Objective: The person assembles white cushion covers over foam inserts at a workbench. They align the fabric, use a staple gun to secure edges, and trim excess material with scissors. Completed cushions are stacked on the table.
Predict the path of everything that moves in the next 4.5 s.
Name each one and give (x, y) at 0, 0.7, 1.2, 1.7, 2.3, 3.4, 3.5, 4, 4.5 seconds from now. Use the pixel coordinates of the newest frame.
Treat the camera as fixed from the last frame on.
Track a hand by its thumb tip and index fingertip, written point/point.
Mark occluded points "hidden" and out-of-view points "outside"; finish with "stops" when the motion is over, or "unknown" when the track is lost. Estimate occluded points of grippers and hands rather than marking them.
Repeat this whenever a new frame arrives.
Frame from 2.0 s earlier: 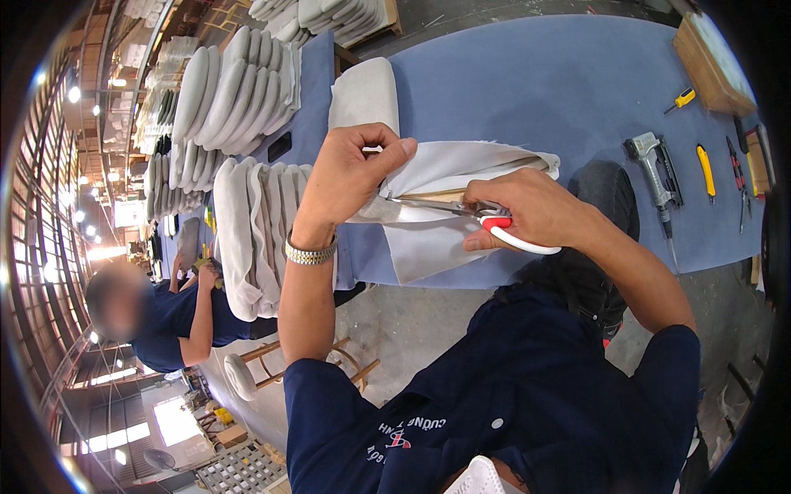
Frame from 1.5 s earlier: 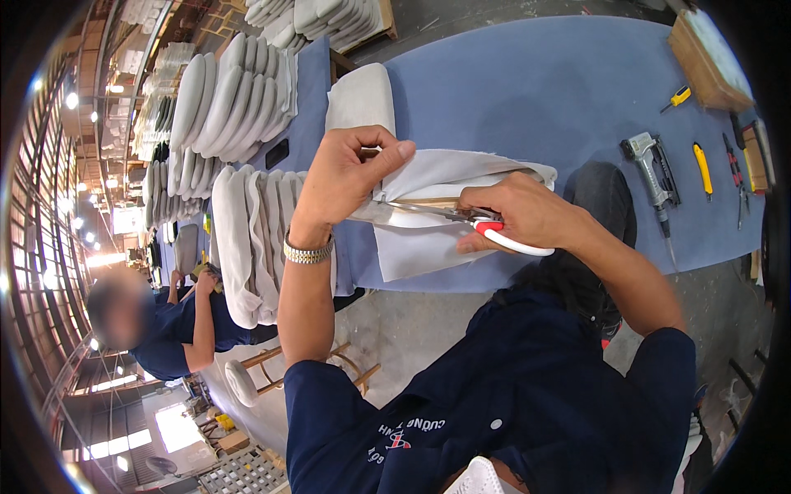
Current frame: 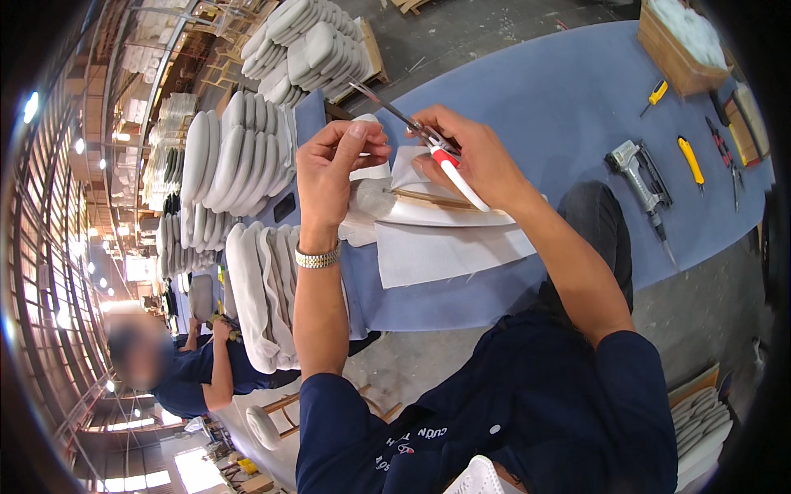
white fabric-covered cushion with wooden core: (433, 210) (416, 215) (416, 200) (403, 177) (521, 288) (502, 282) (504, 281) (506, 286) (510, 279)
red and white scissors: (430, 142) (520, 143) (614, 125) (636, 135) stops
left hand: (356, 122)/(373, 128) (329, 148)/(364, 155) (335, 131)/(365, 137) (392, 187)/(385, 166) (514, 235)/(512, 236) (529, 235)/(512, 198) (527, 234)/(512, 199) (526, 234)/(519, 205) (527, 234)/(518, 205)
right hand: (417, 164)/(414, 129) (497, 161)/(498, 134) (600, 135)/(600, 106) (396, 212)/(398, 147) (548, 225)/(549, 215) (528, 219)/(515, 229) (528, 220)/(515, 232) (525, 214)/(521, 231) (572, 207)/(575, 204)

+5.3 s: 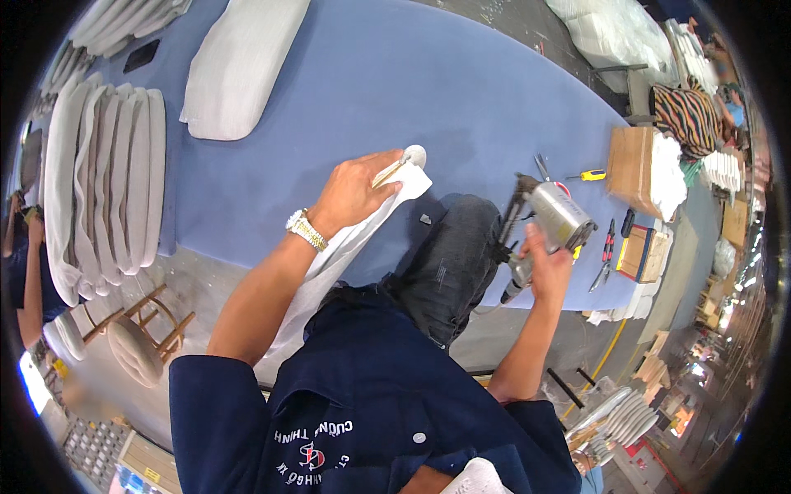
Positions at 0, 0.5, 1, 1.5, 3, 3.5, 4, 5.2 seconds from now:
white fabric-covered cushion with wooden core: (346, 241) (355, 239) (357, 238) (356, 239) (362, 237) (362, 244) (385, 265) (411, 198)
grey pneumatic staple gun: (544, 225) (457, 187) (457, 192) (454, 194) (451, 201) (455, 203) (540, 239) (517, 244)
left hand: (397, 186)/(399, 154) (403, 186)/(407, 154) (404, 187)/(407, 155) (406, 189)/(407, 155) (404, 192)/(407, 159) (410, 197)/(409, 165) (432, 226)/(421, 194) (322, 222)/(329, 218)
right hand: (525, 228)/(537, 214) (439, 203)/(441, 198) (440, 210)/(444, 194) (435, 209)/(438, 203) (435, 216)/(439, 205) (437, 218)/(440, 205) (529, 242)/(539, 235) (532, 154)/(535, 136)

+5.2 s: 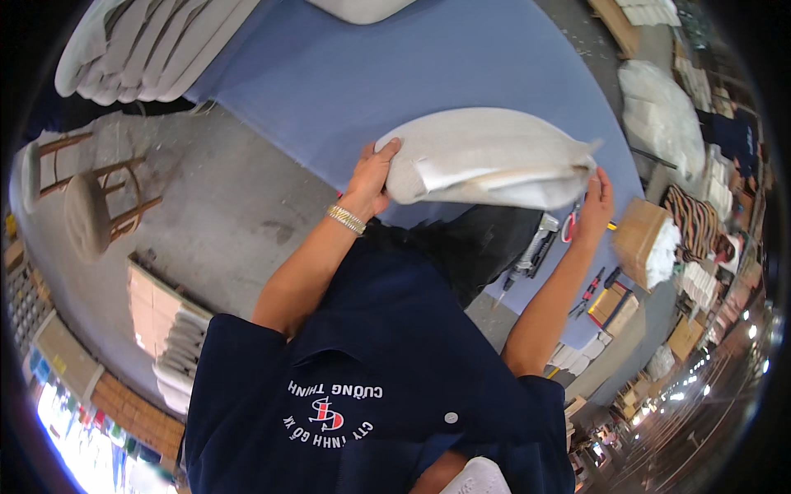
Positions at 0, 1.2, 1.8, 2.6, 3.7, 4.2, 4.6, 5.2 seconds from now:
white fabric-covered cushion with wooden core: (488, 161) (493, 130) (390, 70) (510, 78) (460, 67) (438, 58) (434, 131) (426, 147)
red and white scissors: (572, 222) (572, 222) (572, 222) (572, 222) (580, 188) (485, 126) (468, 142) (463, 132)
left hand: (397, 140)/(394, 143) (383, 116)/(400, 119) (324, 12)/outside (462, 13)/outside (411, 54)/(406, 14) (415, 91)/(415, 73) (421, 124)/(416, 123) (415, 61)/(405, 22)
right hand: (594, 178)/(599, 168) (429, 156)/(440, 153) (355, 160)/(356, 150) (549, 167)/(561, 145) (555, 185)/(570, 173) (465, 101)/(480, 93) (455, 128)/(466, 135) (445, 134)/(464, 141)

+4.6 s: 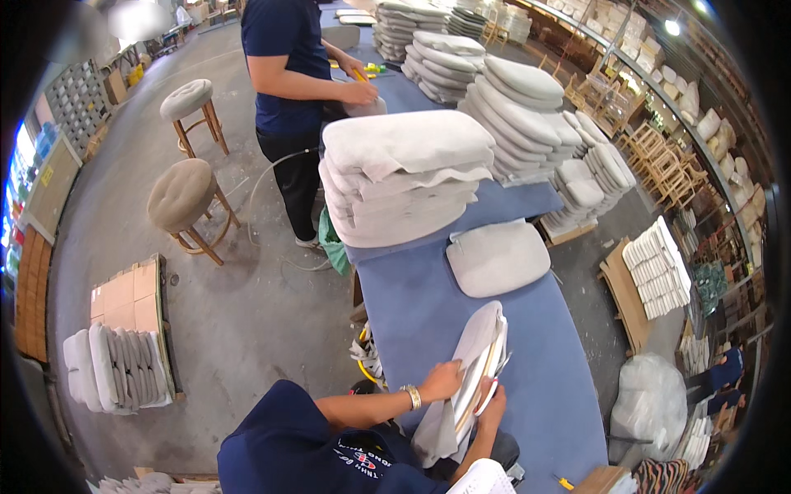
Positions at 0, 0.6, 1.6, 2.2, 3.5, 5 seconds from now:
white fabric-covered cushion with wooden core: (470, 377) (466, 382) (450, 378) (456, 372) (450, 372) (458, 367)
red and white scissors: (491, 388) (487, 382) (494, 361) (495, 357) (480, 348) (472, 350)
left hand: (466, 369)/(460, 368) (483, 330)/(490, 305) (463, 338)/(473, 321) (467, 337)/(470, 319) (464, 309)/(461, 305) (454, 317)/(459, 311)
right hand: (484, 379)/(487, 387) (480, 378)/(486, 388) (501, 353)/(483, 353) (503, 351)/(483, 353) (484, 337)/(469, 357) (470, 335)/(468, 358)

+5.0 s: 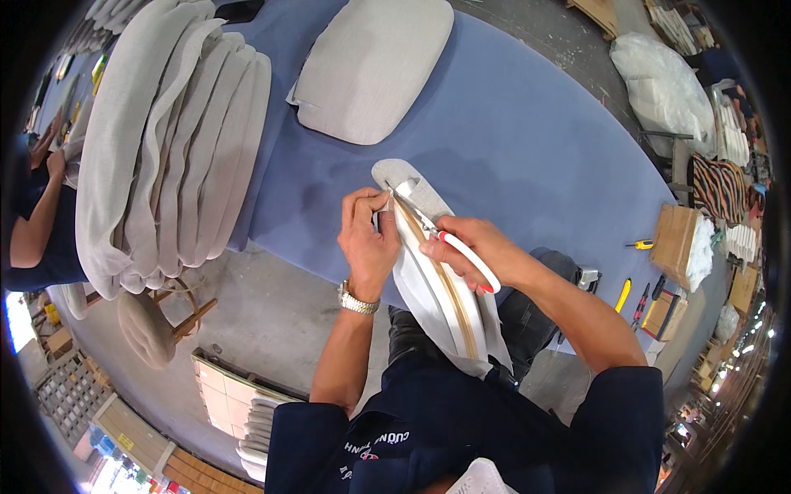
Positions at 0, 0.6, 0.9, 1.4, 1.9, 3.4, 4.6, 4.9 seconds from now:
white fabric-covered cushion with wooden core: (442, 272) (438, 272) (437, 268) (435, 270) (433, 272) (459, 256) (526, 204) (540, 219)
red and white scissors: (442, 238) (446, 235) (440, 233) (444, 236) (441, 234) (596, 274) (599, 266) (600, 263)
left hand: (386, 205)/(383, 196) (379, 202)/(375, 199) (380, 215)/(378, 210) (375, 208)/(369, 207) (379, 209)/(376, 210) (402, 184)/(393, 177) (474, 263)/(455, 220) (475, 273)/(459, 234)
right hand: (420, 243)/(445, 258) (424, 233)/(448, 263) (415, 237)/(443, 262) (421, 238)/(438, 262) (414, 235)/(440, 259) (589, 248)/(599, 231) (552, 199)/(545, 164) (501, 280)/(503, 264)

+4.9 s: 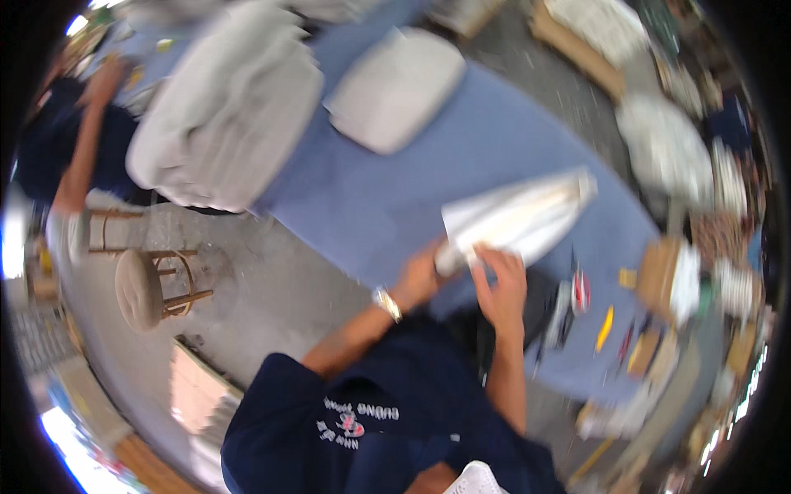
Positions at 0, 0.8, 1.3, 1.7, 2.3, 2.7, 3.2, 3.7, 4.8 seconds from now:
white fabric-covered cushion with wooden core: (517, 220) (516, 209) (508, 206) (514, 207) (510, 214) stops
grey pneumatic staple gun: (557, 316) (557, 316) (557, 316) (560, 316) (566, 309) (483, 276) (484, 276) (471, 278) (473, 277)
left hand: (458, 271)/(447, 234) (447, 254)/(431, 229) (447, 252)/(435, 229) (451, 254)/(435, 229) (459, 261)/(443, 234) (448, 263)/(444, 238) (445, 258)/(444, 232) (437, 265)/(441, 236) (435, 262)/(442, 231)
right hand: (477, 265)/(480, 250) (454, 255)/(460, 245) (554, 286)/(558, 281) (550, 321)/(571, 309) (549, 313)/(557, 305) (472, 288)/(474, 290) (471, 290)/(473, 281) (461, 293)/(466, 280) (460, 293)/(468, 276)

